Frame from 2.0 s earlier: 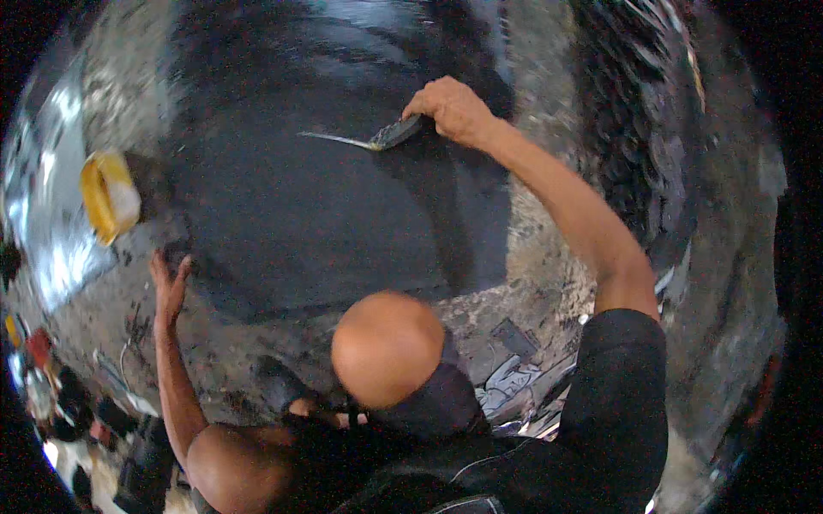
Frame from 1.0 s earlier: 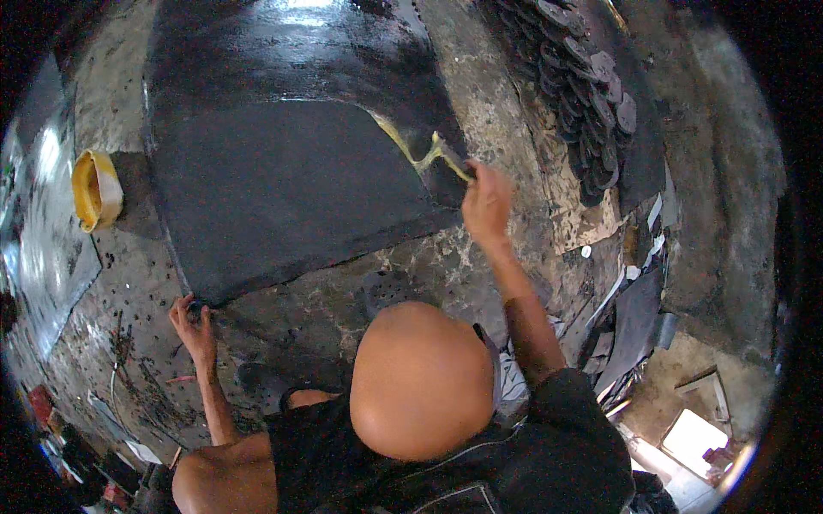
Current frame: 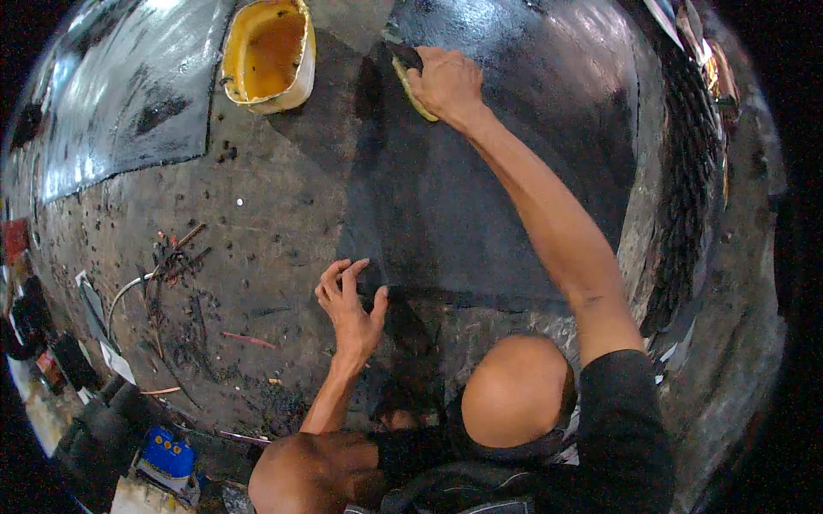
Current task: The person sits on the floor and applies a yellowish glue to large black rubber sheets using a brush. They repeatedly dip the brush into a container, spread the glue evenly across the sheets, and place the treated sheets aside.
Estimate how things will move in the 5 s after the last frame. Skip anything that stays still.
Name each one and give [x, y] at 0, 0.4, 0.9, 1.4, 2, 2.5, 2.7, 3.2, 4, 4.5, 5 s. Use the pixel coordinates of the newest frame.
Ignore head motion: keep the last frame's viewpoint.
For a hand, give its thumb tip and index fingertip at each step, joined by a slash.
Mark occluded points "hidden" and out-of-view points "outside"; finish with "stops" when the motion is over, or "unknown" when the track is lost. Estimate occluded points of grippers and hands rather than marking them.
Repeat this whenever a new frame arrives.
black glue spreader with yellow edge: [410, 75] [383, 99] [563, 283] [597, 213] [464, 181] [562, 244] [464, 133] [494, 277] [403, 108] [402, 108] [390, 260]
small black rubber scrap: [368, 280] [365, 276] [337, 269] [346, 262] [347, 281] [345, 263] [359, 262] [350, 270] [335, 270] [334, 297] [280, 317]
left hand: [381, 290]/[367, 263] [372, 287]/[363, 260] [350, 278]/[340, 251] [358, 272]/[346, 246] [367, 280]/[353, 254] [353, 276]/[343, 249] [372, 273]/[360, 246] [366, 278]/[352, 251] [353, 264]/[339, 258] [345, 286]/[347, 279] [286, 306]/[275, 292]
right hand: [418, 67]/[428, 51] [420, 83]/[395, 78] [583, 292]/[576, 277] [611, 229]/[612, 206] [508, 165]/[486, 155] [573, 255]/[566, 238] [488, 135]/[484, 122] [526, 274]/[512, 265] [431, 107]/[416, 93] [436, 135]/[420, 115] [416, 264]/[409, 245]

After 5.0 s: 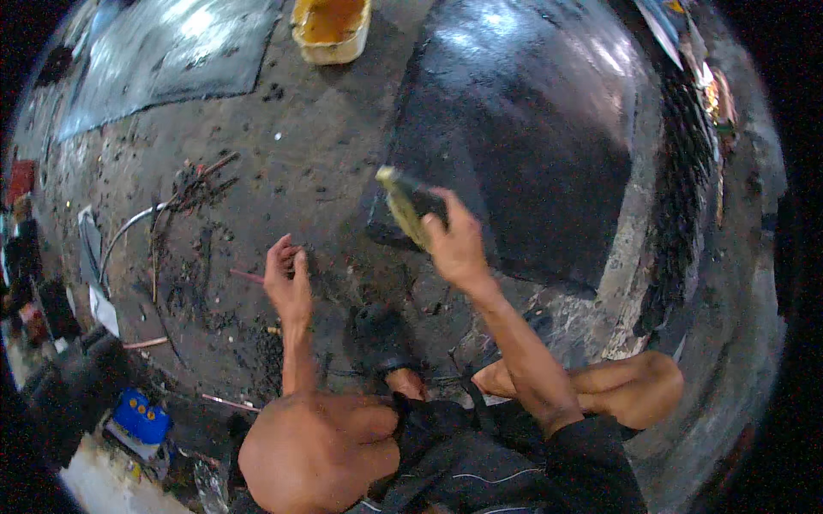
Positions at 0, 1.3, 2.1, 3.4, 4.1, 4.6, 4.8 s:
black glue spreader with yellow edge: [411, 206] [463, 174] [502, 169] [551, 284] outside outside outside
yellow plastic glue container: [331, 27] [331, 27] [331, 27] [331, 27] [324, 4] [316, 9] outside
small black rubber scrap: [291, 261] [284, 251] [282, 243] [243, 250] hidden hidden hidden
left hand: [299, 250]/[290, 236] [291, 245]/[283, 235] [284, 242]/[274, 233] [255, 245]/[243, 236] [347, 47]/[286, 36] [336, 54]/[280, 38] [338, 41]/[291, 22]
right hand: [436, 211]/[431, 194] [499, 188]/[482, 175] [527, 177]/[514, 165] [571, 295]/[565, 279] outside outside outside

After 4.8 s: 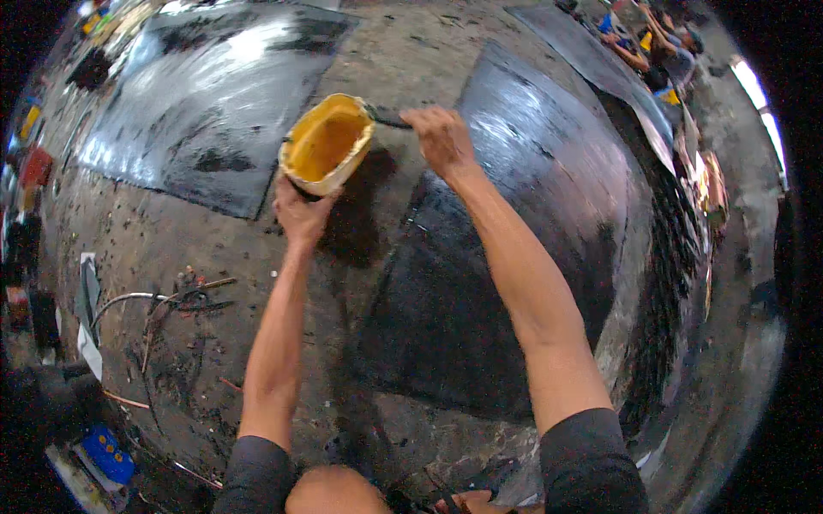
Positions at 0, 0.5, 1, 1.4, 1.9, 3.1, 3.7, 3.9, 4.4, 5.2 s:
black glue spreader with yellow edge: [388, 120] [618, 461] [669, 442] [698, 428] [734, 309] [678, 202] [710, 209] [705, 204] [683, 189] hidden
yellow plastic glue container: [327, 144] [290, 129] [506, 174] [699, 124] [698, 133] [652, 172] [666, 171] [666, 171] hidden hidden
glue-stained dark board: hidden hidden hidden [680, 197] [680, 197] [680, 197] [703, 196] [699, 187] [670, 170] hidden
wide paintbrush: hidden hidden hidden hidden hidden [672, 199] [702, 203] [699, 195] [666, 178] hidden
left hand: [328, 189]/[287, 160] [249, 176]/[258, 170] [401, 195]/[393, 200] [692, 134]/[677, 141] [695, 132]/[688, 136] [654, 169]/[644, 167] [687, 198]/[678, 195] [692, 192]/[683, 191] [653, 174]/[646, 165] [592, 378]/[582, 380]
right hand: [422, 131]/[408, 122] [615, 474]/[623, 458] outside [697, 438]/[697, 438] [739, 316]/[738, 320] [684, 209]/[679, 209] [710, 214]/[706, 213] [705, 209]/[704, 209] [687, 193]/[683, 195] [620, 151]/[616, 144]

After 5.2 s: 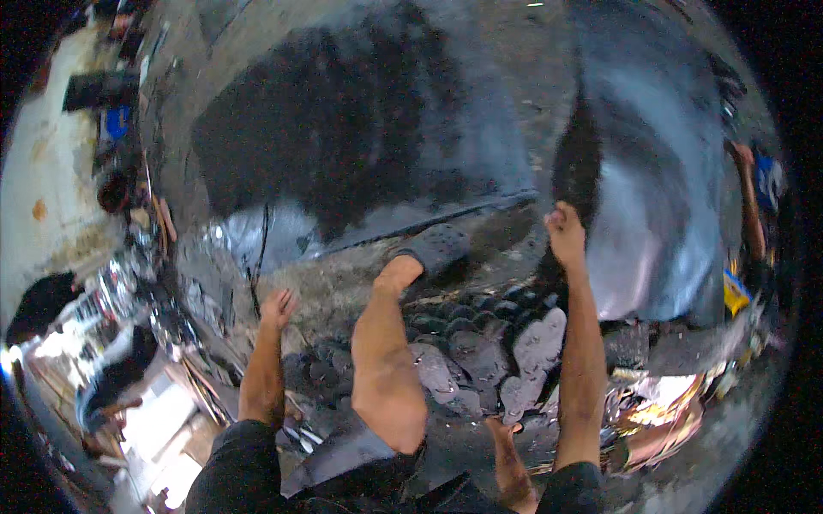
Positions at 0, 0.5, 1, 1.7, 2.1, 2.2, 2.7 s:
large black rubber sheet: [366, 135] [366, 135] [301, 140] [237, 108] [140, 98] [105, 118] [46, 248]
left hand: [273, 288]/[279, 285] [298, 267]/[299, 269] [251, 247]/[264, 241] [189, 230]/[191, 234] [141, 245]/[143, 248] [109, 262]/[111, 262] [103, 365]/[104, 363]
right hand: [556, 217]/[565, 208] [541, 186]/[551, 180] [524, 115]/[529, 118] unknown

